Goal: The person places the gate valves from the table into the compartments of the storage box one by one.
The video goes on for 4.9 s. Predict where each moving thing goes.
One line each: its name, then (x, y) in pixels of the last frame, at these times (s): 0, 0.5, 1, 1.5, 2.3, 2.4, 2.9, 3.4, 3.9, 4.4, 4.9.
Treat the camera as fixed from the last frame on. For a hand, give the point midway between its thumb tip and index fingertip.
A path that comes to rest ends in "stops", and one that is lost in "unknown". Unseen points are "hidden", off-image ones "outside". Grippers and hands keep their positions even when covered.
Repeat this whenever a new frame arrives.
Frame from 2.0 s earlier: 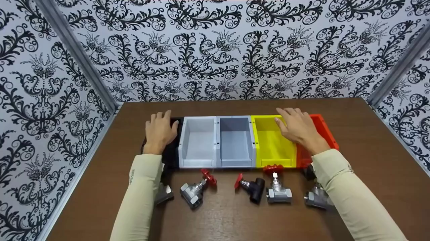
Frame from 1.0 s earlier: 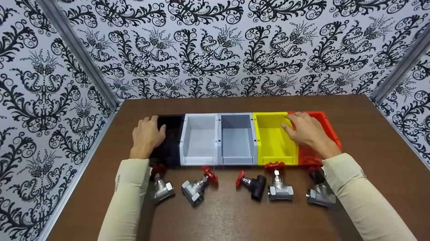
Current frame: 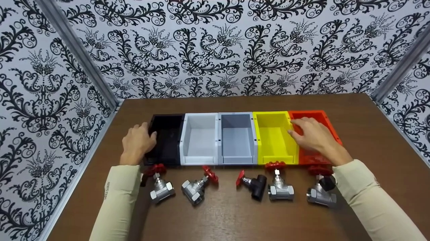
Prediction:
left hand: (152, 130) (149, 133) (147, 137) stops
right hand: (291, 128) (294, 131) (296, 132) (301, 136) (314, 146) (315, 147) (321, 151) (328, 154) (331, 159) (332, 165) (331, 169)

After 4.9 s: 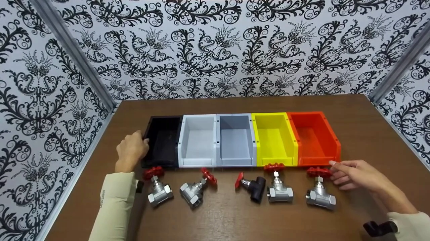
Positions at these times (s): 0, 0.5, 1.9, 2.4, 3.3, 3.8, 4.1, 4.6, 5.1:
right hand: (330, 171) (332, 175) (330, 179) (325, 183) (318, 182) (315, 183) stops

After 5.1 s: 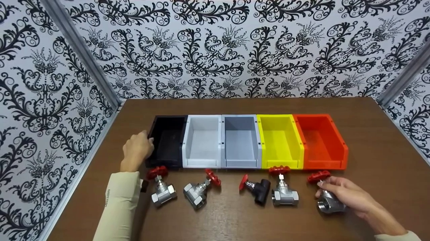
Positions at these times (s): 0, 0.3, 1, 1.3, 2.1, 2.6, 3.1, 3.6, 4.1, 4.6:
silver gate valve with red handwheel: (327, 195) (328, 192) (332, 180) (332, 175) (330, 168) (328, 165) (329, 159) (328, 156) (327, 152) (324, 149)
right hand: (318, 188) (319, 184) (325, 174) (325, 169) (324, 161) (322, 157) (323, 152) (324, 149) (322, 144) (319, 141)

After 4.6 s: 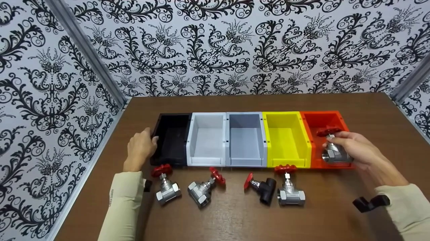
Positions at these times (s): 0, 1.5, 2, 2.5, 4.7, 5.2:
silver gate valve with red handwheel: (333, 147) (328, 140) (326, 140) (323, 141) hidden hidden
right hand: (327, 139) (323, 133) (320, 133) (318, 132) unknown

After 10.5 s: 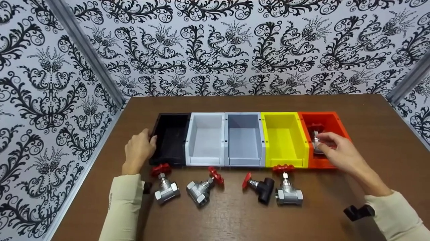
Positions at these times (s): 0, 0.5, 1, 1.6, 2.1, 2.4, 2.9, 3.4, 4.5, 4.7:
right hand: (316, 141) (312, 151) (305, 161) (299, 169) (296, 172) (297, 172) (297, 177) (295, 178) (286, 182) (286, 182)

